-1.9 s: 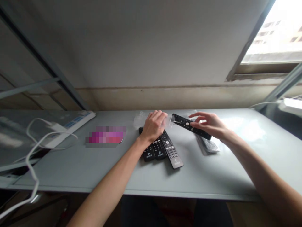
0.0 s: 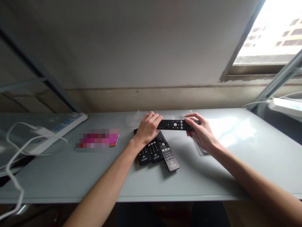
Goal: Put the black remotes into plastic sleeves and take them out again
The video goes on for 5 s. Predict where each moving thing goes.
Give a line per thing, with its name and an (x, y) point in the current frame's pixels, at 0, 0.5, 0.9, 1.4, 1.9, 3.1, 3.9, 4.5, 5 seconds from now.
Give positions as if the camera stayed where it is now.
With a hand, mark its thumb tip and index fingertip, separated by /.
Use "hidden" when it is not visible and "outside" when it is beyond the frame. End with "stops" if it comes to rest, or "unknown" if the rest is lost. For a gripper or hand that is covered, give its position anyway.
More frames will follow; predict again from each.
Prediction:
black remote: (177, 125) (168, 127) (168, 130) (177, 122) (166, 127) (157, 123) (175, 127) (188, 131) (188, 131)
clear plastic sleeve: (143, 121) (143, 123) (145, 129) (148, 128) (147, 127) (165, 120) (178, 124) (187, 127) (187, 127)
left hand: (158, 126)/(162, 123) (158, 126)/(168, 118) (175, 135)/(180, 117) (160, 126)/(161, 124) (163, 126)/(164, 126) (159, 125)/(160, 118) (166, 130)/(162, 135) (167, 128)/(168, 130) (166, 130)/(167, 131)
right hand: (184, 118)/(185, 119) (180, 124)/(179, 119) (180, 125)/(180, 121) (191, 115)/(201, 119) (179, 127)/(187, 129) (187, 119)/(179, 121) unknown

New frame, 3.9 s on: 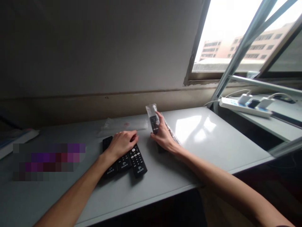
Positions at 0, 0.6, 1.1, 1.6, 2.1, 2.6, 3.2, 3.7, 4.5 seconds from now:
black remote: (142, 134) (156, 135) stops
clear plastic sleeve: (147, 129) (157, 131) stops
clear plastic sleeve: (125, 126) (125, 126) (125, 126) (129, 129) (127, 131) (123, 119) (130, 127) (129, 129) (133, 130)
left hand: (137, 137)/(133, 143) (138, 135)/(140, 136) (137, 136)/(139, 137) (138, 134)/(137, 139) (134, 130)/(133, 140) (124, 125)/(132, 128) (115, 125)/(125, 110) (118, 128)/(131, 114) (121, 132)/(134, 122)

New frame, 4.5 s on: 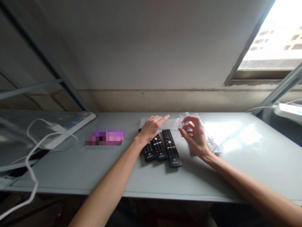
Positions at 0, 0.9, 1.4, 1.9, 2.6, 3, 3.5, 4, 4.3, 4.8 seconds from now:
black remote: (171, 148) (171, 148) (171, 148) (171, 148) (171, 148) (174, 143) (189, 123) (183, 124) (171, 130) (178, 124)
clear plastic sleeve: (166, 124) (164, 122) (161, 124) (155, 120) (152, 122) (153, 125) (153, 125) (150, 128) (155, 128) (158, 131)
left hand: (157, 124)/(168, 116) (159, 122)/(167, 113) (161, 126)/(175, 119) (166, 125)/(169, 123) (166, 125)/(168, 124) (164, 124)/(167, 120) (165, 124)/(168, 123) (168, 128)/(170, 126) (176, 134)/(180, 125) (166, 128)/(167, 126)
right hand: (180, 128)/(185, 122) (181, 128)/(181, 129) (180, 129)/(180, 131) (174, 137)/(168, 130) (177, 135)/(172, 132) (175, 145)/(172, 134) (202, 112)/(207, 120) (195, 117)/(195, 121) (179, 131)/(181, 125) (192, 120)/(200, 119)

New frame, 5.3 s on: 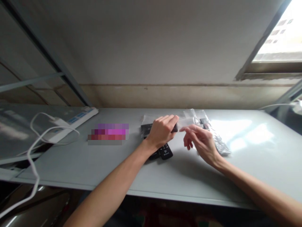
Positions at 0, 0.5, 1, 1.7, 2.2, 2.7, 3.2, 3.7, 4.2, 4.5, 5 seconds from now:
black remote: (160, 129) (178, 119) (202, 125) (197, 135) (213, 134) stops
clear plastic sleeve: (166, 127) (186, 117) (204, 117) (197, 131) (213, 131) stops
clear plastic sleeve: (158, 119) (158, 119) (158, 119) (158, 119) (158, 119) (158, 119) (176, 108) (161, 110) (166, 118) stops
left hand: (174, 126)/(177, 124) (172, 126)/(175, 114) (176, 128)/(178, 119) (172, 129)/(174, 124) (171, 129)/(173, 124) (174, 129)/(177, 129) (169, 126)/(172, 131) (169, 110)/(171, 105) (165, 118)/(177, 113) (170, 120)/(181, 118) (157, 118)/(170, 107)
right hand: (186, 130)/(180, 130) (195, 118)/(193, 114) (204, 111)/(206, 111) (189, 135)/(185, 115) (196, 132)/(188, 121) (179, 138)/(178, 126) (190, 127)/(188, 109) (184, 136)/(177, 118) (184, 130)/(183, 117) (185, 131)/(182, 117) (187, 126)/(191, 123)

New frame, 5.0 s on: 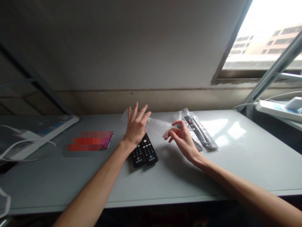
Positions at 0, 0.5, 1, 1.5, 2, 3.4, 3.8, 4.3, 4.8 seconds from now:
clear plastic sleeve: (149, 124) (154, 125) (154, 125) (156, 125) (159, 121) (144, 129) (140, 127) stops
left hand: (141, 123)/(154, 112) (147, 126)/(157, 118) (148, 126)/(158, 117) (154, 124)/(158, 117) (155, 119)/(158, 113) (158, 134)/(162, 133) (160, 134)/(162, 132) (159, 134)/(162, 134) (160, 135)/(163, 131)
right hand: (168, 130)/(173, 126) (169, 130)/(175, 129) (170, 130)/(174, 128) (171, 128)/(175, 126) (169, 128)/(170, 129) (165, 140)/(156, 138) (166, 140)/(159, 137) (165, 143)/(155, 140) (165, 143)/(153, 134)

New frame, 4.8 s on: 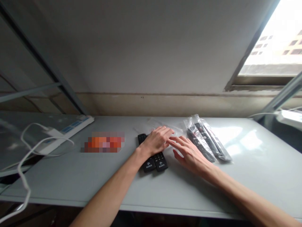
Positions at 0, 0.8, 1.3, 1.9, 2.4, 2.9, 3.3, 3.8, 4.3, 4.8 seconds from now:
black remote: (159, 158) (166, 150) (181, 134) (184, 132) (169, 138) (189, 127) (184, 130) (152, 136) (157, 135) (181, 135)
clear plastic sleeve: (151, 132) (146, 133) (146, 131) (145, 130) (151, 131) (163, 130) (159, 132) (159, 134) (164, 133) (187, 133)
left hand: (170, 140)/(173, 137) (163, 130)/(165, 127) (160, 128)/(162, 128) (163, 130)/(165, 130) (173, 137)/(174, 137) (166, 130)/(169, 117) (163, 131)/(166, 130) (166, 132)/(167, 133) (165, 132)/(168, 130) (175, 137)/(173, 132)
right hand: (176, 150)/(164, 140) (169, 156)/(164, 153) (194, 125)/(189, 129) (200, 125)/(194, 129) (176, 145)/(176, 136) (206, 122)/(202, 121) (199, 124)/(206, 128) (176, 144)/(169, 136) (187, 138)/(176, 134) (179, 138)/(179, 141)

